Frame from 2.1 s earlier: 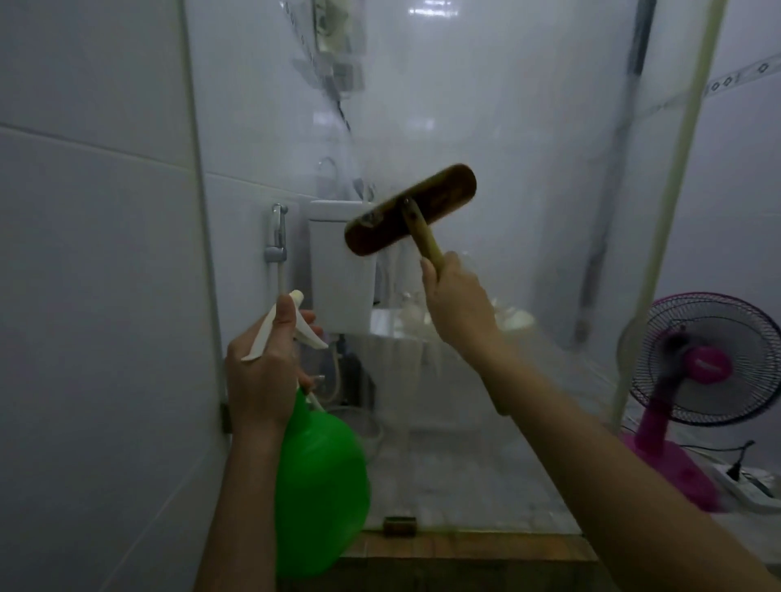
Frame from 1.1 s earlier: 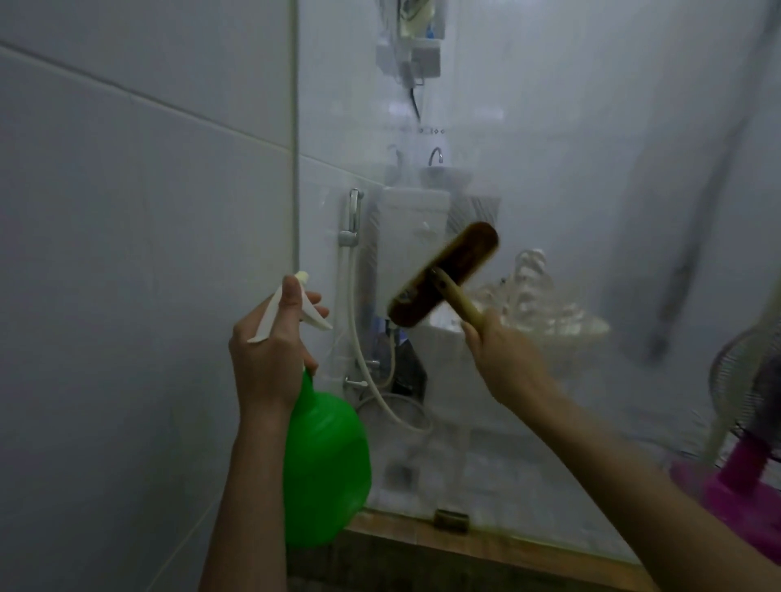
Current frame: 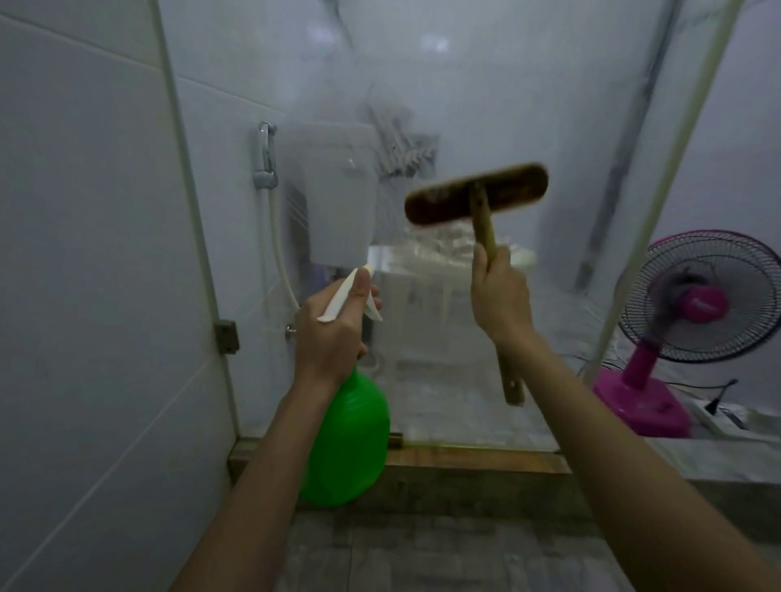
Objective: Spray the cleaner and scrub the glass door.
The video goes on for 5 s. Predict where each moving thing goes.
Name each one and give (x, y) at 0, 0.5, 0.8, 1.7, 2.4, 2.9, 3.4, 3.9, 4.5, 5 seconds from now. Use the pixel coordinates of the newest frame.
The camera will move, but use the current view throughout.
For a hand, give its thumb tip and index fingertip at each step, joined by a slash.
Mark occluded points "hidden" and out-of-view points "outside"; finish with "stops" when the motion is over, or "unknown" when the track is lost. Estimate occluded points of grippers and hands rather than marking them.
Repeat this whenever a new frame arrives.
green spray bottle: (349, 406) (446, 387) (477, 341) (452, 367) (429, 463) (430, 479) (421, 492) (367, 495) (315, 504) (288, 515)
wooden scrub brush: (482, 223) (544, 263) (578, 222) (602, 204) (521, 405) (533, 434) (527, 403) (465, 336) (426, 374) (393, 399)
left hand: (356, 269)/(377, 298) (432, 253)/(454, 299) (479, 198)/(504, 234) (463, 232)/(482, 265) (431, 347)/(449, 367) (428, 362)/(446, 376) (423, 377)/(437, 393) (358, 378)/(379, 389) (297, 383)/(327, 394) (268, 402)/(294, 414)
right hand: (477, 249)/(479, 266) (536, 294)/(534, 309) (568, 245)/(559, 265) (589, 223)/(576, 241) (515, 428)/(514, 437) (527, 457)/(522, 462) (522, 425)/(518, 437) (464, 366)/(468, 375) (422, 404)/(430, 413) (397, 427)/(409, 432)

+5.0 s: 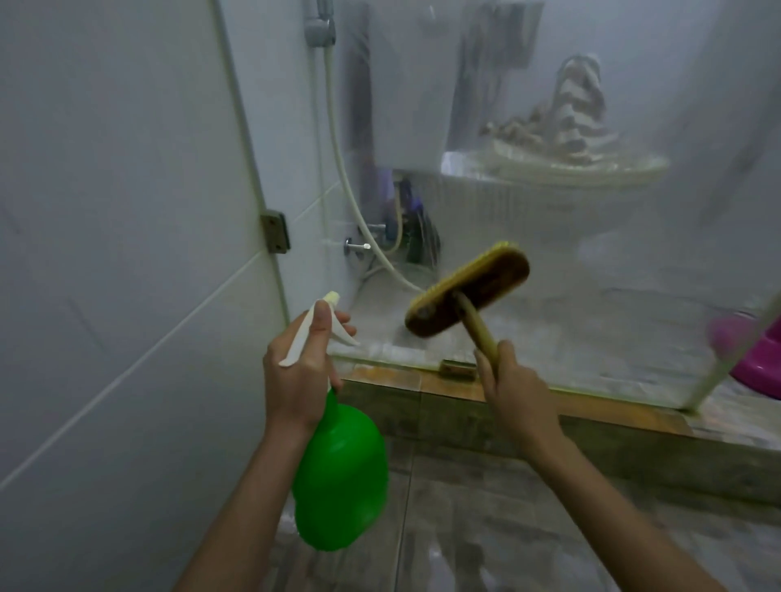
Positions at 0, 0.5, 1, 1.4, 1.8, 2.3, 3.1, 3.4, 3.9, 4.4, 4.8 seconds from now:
green spray bottle: (338, 442) (294, 467) (278, 490) (280, 500) (273, 527) (284, 509) (246, 513) (278, 528) (364, 527) (441, 523) (478, 525)
wooden scrub brush: (471, 320) (446, 326) (376, 341) (442, 373) (358, 386) (396, 393) (338, 385) (436, 402) (490, 410) (553, 422) (593, 426)
left hand: (314, 302)/(348, 322) (262, 330)/(298, 338) (246, 360)/(278, 358) (257, 376)/(288, 386) (264, 393)/(288, 397) (294, 378)/(309, 415) (245, 370)/(274, 381) (285, 386)/(310, 403) (374, 391)/(396, 411) (450, 393)/(471, 411) (489, 400)/(509, 416)
right hand: (475, 354)/(490, 361) (457, 355)/(476, 361) (387, 359)/(408, 354) (444, 406)/(457, 416) (349, 407)/(341, 429) (387, 416)/(381, 444) (331, 404)/(323, 426) (426, 419)/(416, 446) (480, 428)/(481, 463) (550, 444)/(554, 478) (587, 450)/(590, 483)

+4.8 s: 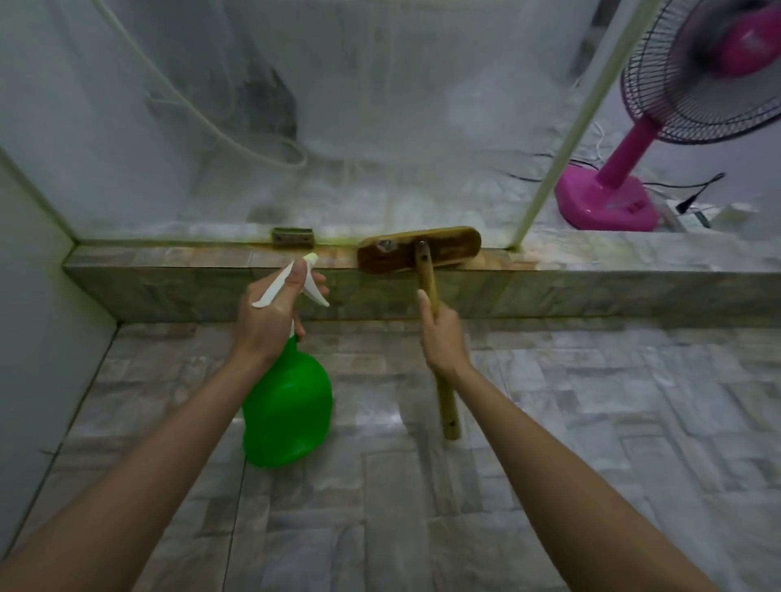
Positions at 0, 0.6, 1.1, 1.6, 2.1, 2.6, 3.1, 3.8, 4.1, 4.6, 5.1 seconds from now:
green spray bottle: (289, 381) (242, 395) (228, 387) (258, 363) (248, 354) (187, 362) (66, 400) outside (44, 313) (109, 92) (293, 68)
wooden scrub brush: (426, 273) (479, 276) (407, 191) (439, 241) (481, 262) (402, 218) (257, 176) (192, 124) outside outside (510, 74)
left hand: (295, 256)/(322, 270) (243, 258)/(278, 274) (215, 243)/(258, 271) (251, 209)/(290, 230) (224, 190)/(276, 204) (132, 197)/(196, 221) outside/(68, 254) outside outside/(48, 146) outside outside
right hand: (420, 296)/(422, 326) (467, 294)/(456, 325) (396, 222)/(392, 255) (431, 265)/(430, 296) (470, 280)/(467, 312) (390, 245)/(387, 277) (246, 210)/(255, 227) (191, 170)/(215, 193) (221, 6)/(239, 62) (372, 32)/(376, 88) (494, 111)/(488, 161)

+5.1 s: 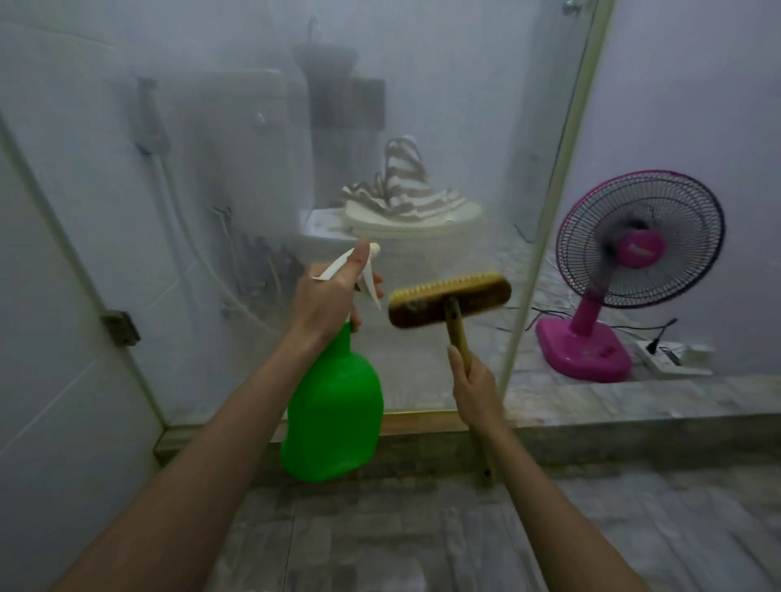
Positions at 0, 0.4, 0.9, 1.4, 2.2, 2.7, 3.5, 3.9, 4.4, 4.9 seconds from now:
green spray bottle: (334, 382) (339, 389) (300, 324) (250, 160) outside hidden hidden outside hidden hidden
wooden scrub brush: (455, 326) (488, 284) (452, 240) (428, 205) outside outside outside (562, 39) outside outside
left hand: (362, 237)/(378, 285) (347, 250)/(377, 275) (285, 168)/(323, 192) outside/(269, 7) outside outside outside outside outside unknown
right hand: (448, 347)/(450, 374) (476, 308)/(477, 338) (440, 267)/(438, 297) (419, 227)/(421, 262) outside/(412, 26) outside outside (567, 37)/(569, 86) outside outside

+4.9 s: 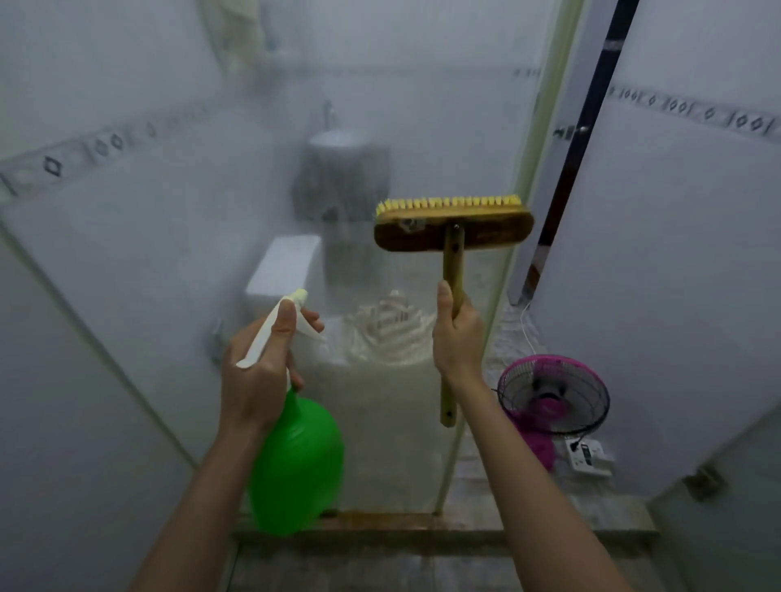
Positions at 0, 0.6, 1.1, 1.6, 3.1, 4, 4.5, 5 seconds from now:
green spray bottle: (297, 431) (243, 397) (235, 260) (131, 312) (21, 395) (224, 370) (275, 380) (265, 474)
wooden scrub brush: (453, 256) (431, 220) (406, 170) (319, 106) (318, 319) (431, 306) (429, 290) (354, 272)
left hand: (281, 301)/(315, 309) (209, 221)/(259, 239) (250, 36)/(297, 119) (117, 103)/(173, 148) outside/(50, 231) (203, 226)/(244, 239) (226, 234)/(257, 239) (166, 348)/(191, 338)
right hand: (440, 286)/(437, 312) (419, 250)/(417, 294) (400, 203)/(403, 243) (318, 154)/(324, 197) (305, 344)/(317, 364) (420, 328)/(422, 365) (426, 317)/(423, 336) (362, 308)/(372, 332)

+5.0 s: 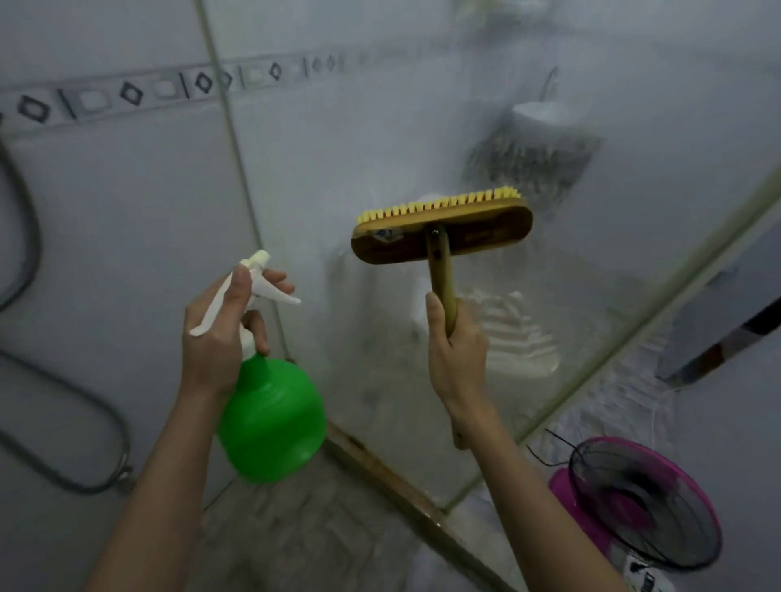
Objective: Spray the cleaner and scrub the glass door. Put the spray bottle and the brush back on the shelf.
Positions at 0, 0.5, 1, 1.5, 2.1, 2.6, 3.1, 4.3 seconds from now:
green spray bottle: (267, 391) outside hidden hidden hidden hidden hidden hidden
wooden scrub brush: (441, 261) (131, 396) hidden hidden hidden hidden hidden hidden
left hand: (235, 256)/(273, 257) outside unknown
right hand: (430, 298)/(431, 326) (150, 433)/(183, 461) outside unknown

